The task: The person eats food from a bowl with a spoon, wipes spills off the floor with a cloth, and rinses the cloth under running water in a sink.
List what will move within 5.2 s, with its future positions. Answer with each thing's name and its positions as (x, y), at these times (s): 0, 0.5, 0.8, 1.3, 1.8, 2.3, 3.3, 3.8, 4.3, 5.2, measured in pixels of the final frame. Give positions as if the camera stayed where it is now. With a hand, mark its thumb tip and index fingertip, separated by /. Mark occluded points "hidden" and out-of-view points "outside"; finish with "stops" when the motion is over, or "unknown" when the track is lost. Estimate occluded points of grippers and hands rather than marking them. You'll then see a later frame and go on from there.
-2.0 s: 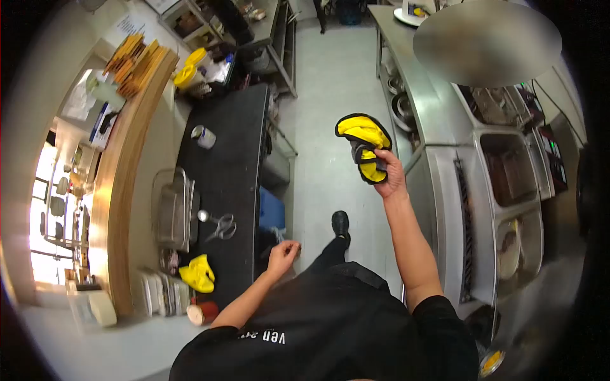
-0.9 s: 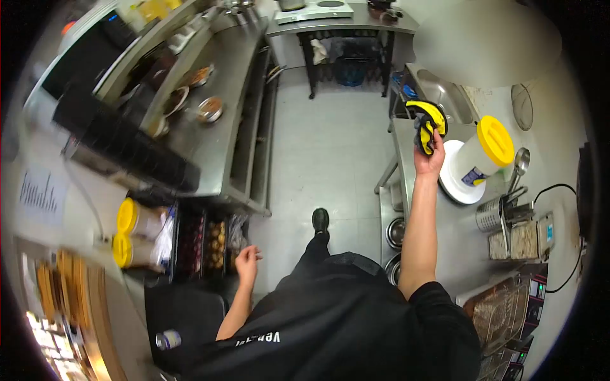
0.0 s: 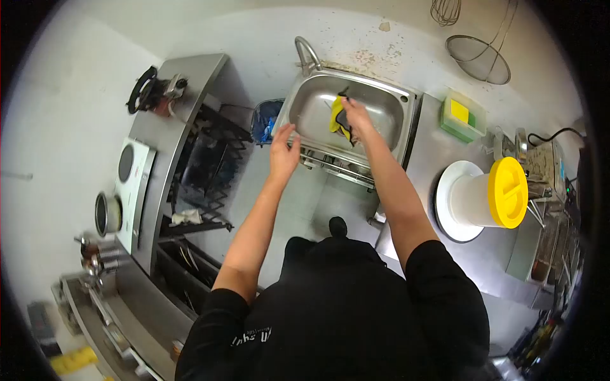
yellow and grey cloth: (341, 118) (318, 107) (317, 104) (323, 107) (324, 104) (321, 117) (326, 99) (333, 113) (336, 118) (341, 124)
left hand: (298, 136)/(296, 127) (315, 64)/(311, 59) (317, 71)/(318, 62) (327, 88)/(329, 93) (319, 97)/(327, 103) (324, 94)/(326, 102) (315, 106)/(317, 103) (327, 96)/(328, 99) (338, 137)/(335, 133) (326, 141)/(332, 131)
right hand: (345, 98)/(343, 100) (326, 93)/(327, 93) (325, 94)/(327, 89) (334, 84)/(334, 90) (314, 88)/(316, 91) (330, 92)/(329, 101) (342, 91)/(335, 91) (336, 108)/(333, 106) (310, 114)/(313, 120) (371, 144)/(375, 138)

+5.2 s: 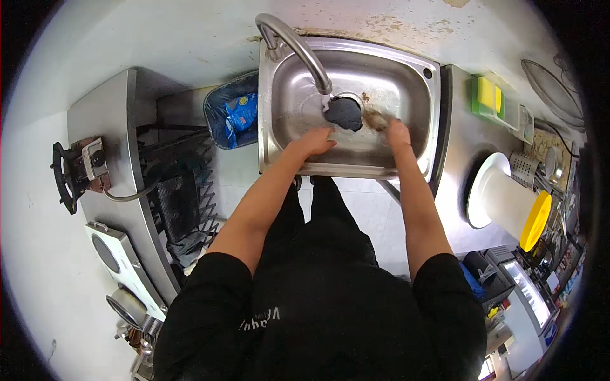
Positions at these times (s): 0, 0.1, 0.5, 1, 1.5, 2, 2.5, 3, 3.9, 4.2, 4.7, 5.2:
yellow and grey cloth: (343, 113) (343, 113) (343, 113) (336, 112) (321, 114) (330, 116) (332, 112) (355, 98) (300, 123) (298, 126) (305, 118) (311, 111)
clear plastic wrapper with food scraps: (377, 121) (387, 127) (294, 141) (230, 118) hidden hidden hidden hidden hidden hidden hidden hidden
left hand: (333, 147)/(334, 126) (338, 150)/(336, 127) (292, 148)/(292, 126) (224, 124)/(211, 106) (278, 145)/(259, 125) (342, 110)/(342, 91) (321, 99)/(318, 86) (343, 108)/(335, 85) (296, 111)/(290, 104) (327, 152)/(320, 151) (336, 156)/(341, 143) (302, 111)/(291, 99)
right hand: (385, 130)/(387, 119) (395, 133)/(397, 126) (301, 148)/(295, 126) (332, 115)/(337, 111) (327, 99)/(329, 99) (341, 99)/(338, 85) (341, 92)/(340, 84) (384, 87)/(376, 84) (302, 111)/(295, 112) (285, 116)/(278, 119) (287, 113)/(291, 111) (326, 96)/(332, 99)

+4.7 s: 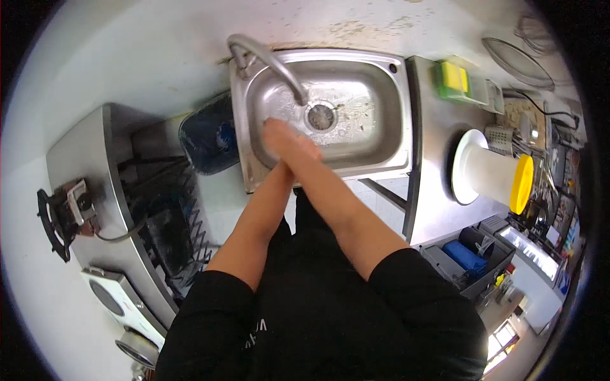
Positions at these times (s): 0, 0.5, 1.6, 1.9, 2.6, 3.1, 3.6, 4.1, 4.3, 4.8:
yellow and grey cloth: (283, 132) (288, 124) (302, 117) (342, 116) (342, 119) (361, 139) (379, 159) (396, 180) (378, 189) (329, 218)
metal faucet handle: (251, 62) (251, 62) (251, 62) (251, 62) (251, 62) (251, 62) (251, 62) (251, 62) (251, 62) (272, 64)
left hand: (318, 163)/(322, 150) (279, 125)/(266, 115) (287, 115)/(297, 121) (324, 97)/(328, 102) (386, 147)/(379, 134) (392, 155)/(387, 145) (400, 179)/(389, 168) (333, 142)/(338, 143) (315, 109)/(314, 112) (277, 62)/(272, 62)
right hand: (264, 130)/(267, 127) (300, 108)/(306, 109) (300, 106)/(300, 100) (341, 105)/(335, 99) (324, 111)/(323, 117) (345, 114)/(346, 114) (349, 121)/(350, 121) (423, 156)/(417, 158) (401, 161)/(401, 160) (321, 191)/(325, 187)

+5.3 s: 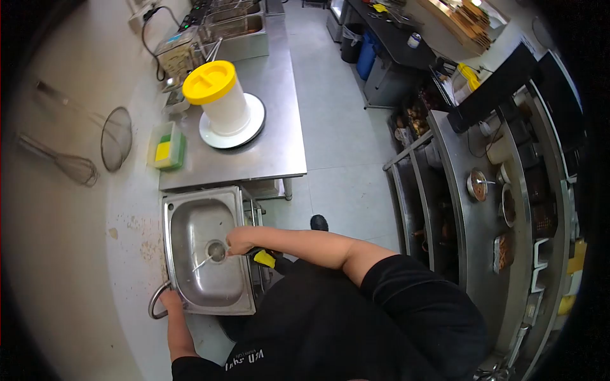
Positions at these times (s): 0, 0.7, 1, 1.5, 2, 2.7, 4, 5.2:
yellow and grey cloth: (266, 258) (345, 130) (356, 87) (360, 31) (362, 3) outside outside outside
metal faucet handle: (170, 297) (189, 288) (189, 288) hidden hidden hidden hidden hidden
left hand: (175, 295)/(173, 296) (332, 120)/(331, 123) (358, 94)/(351, 80) (350, 33)/(357, 34) (365, 5)/(363, 6) outside outside outside
right hand: (229, 256)/(236, 247) (339, 103)/(337, 114) (359, 72)/(354, 77) (358, 22)/(352, 26) (370, 7)/(368, 10) outside outside outside

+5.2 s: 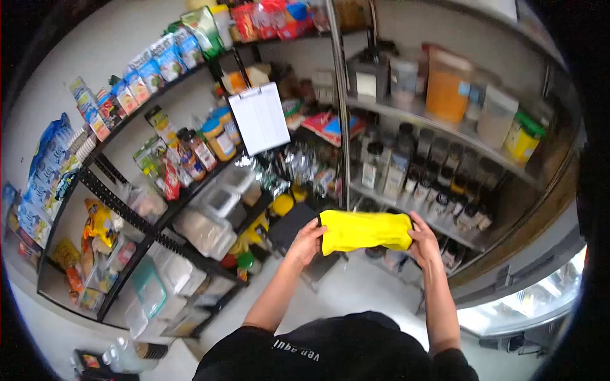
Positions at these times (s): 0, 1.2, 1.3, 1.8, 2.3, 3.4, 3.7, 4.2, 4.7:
yellow and grey cloth: (365, 231) (416, 335) (425, 354) outside outside outside outside (295, 348) (309, 359)
left hand: (325, 235)/(329, 229) (424, 321)/(429, 321) (435, 344)/(436, 343) (538, 281)/(538, 263) (532, 285)/(534, 266) outside outside (310, 335)/(307, 347) (323, 337)/(338, 363)
right hand: (407, 236)/(404, 223) (418, 333)/(423, 326) (429, 348)/(433, 342) unknown

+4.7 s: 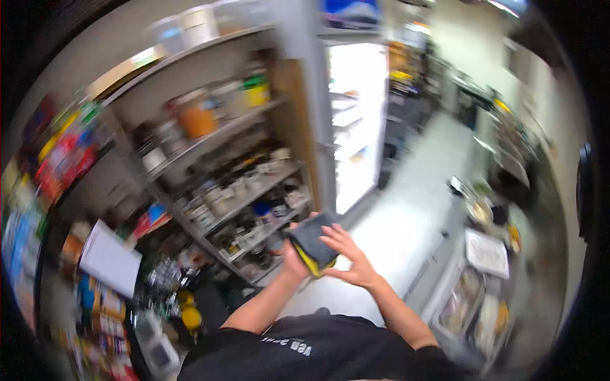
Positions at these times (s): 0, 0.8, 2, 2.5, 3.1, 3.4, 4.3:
yellow and grey cloth: (315, 244) (407, 232) (370, 327) (293, 345) (291, 358) (331, 347) (377, 288)
left hand: (294, 225)/(319, 220) (447, 186)/(469, 201) (409, 320)/(388, 342) (325, 360)/(301, 368) (326, 368)/(300, 377) (365, 341)/(345, 361) (404, 267)/(397, 291)
right hand: (324, 268)/(324, 237) (430, 234)/(420, 223) (240, 350)/outside (65, 141)/(66, 133) (36, 183)/(32, 175) unknown

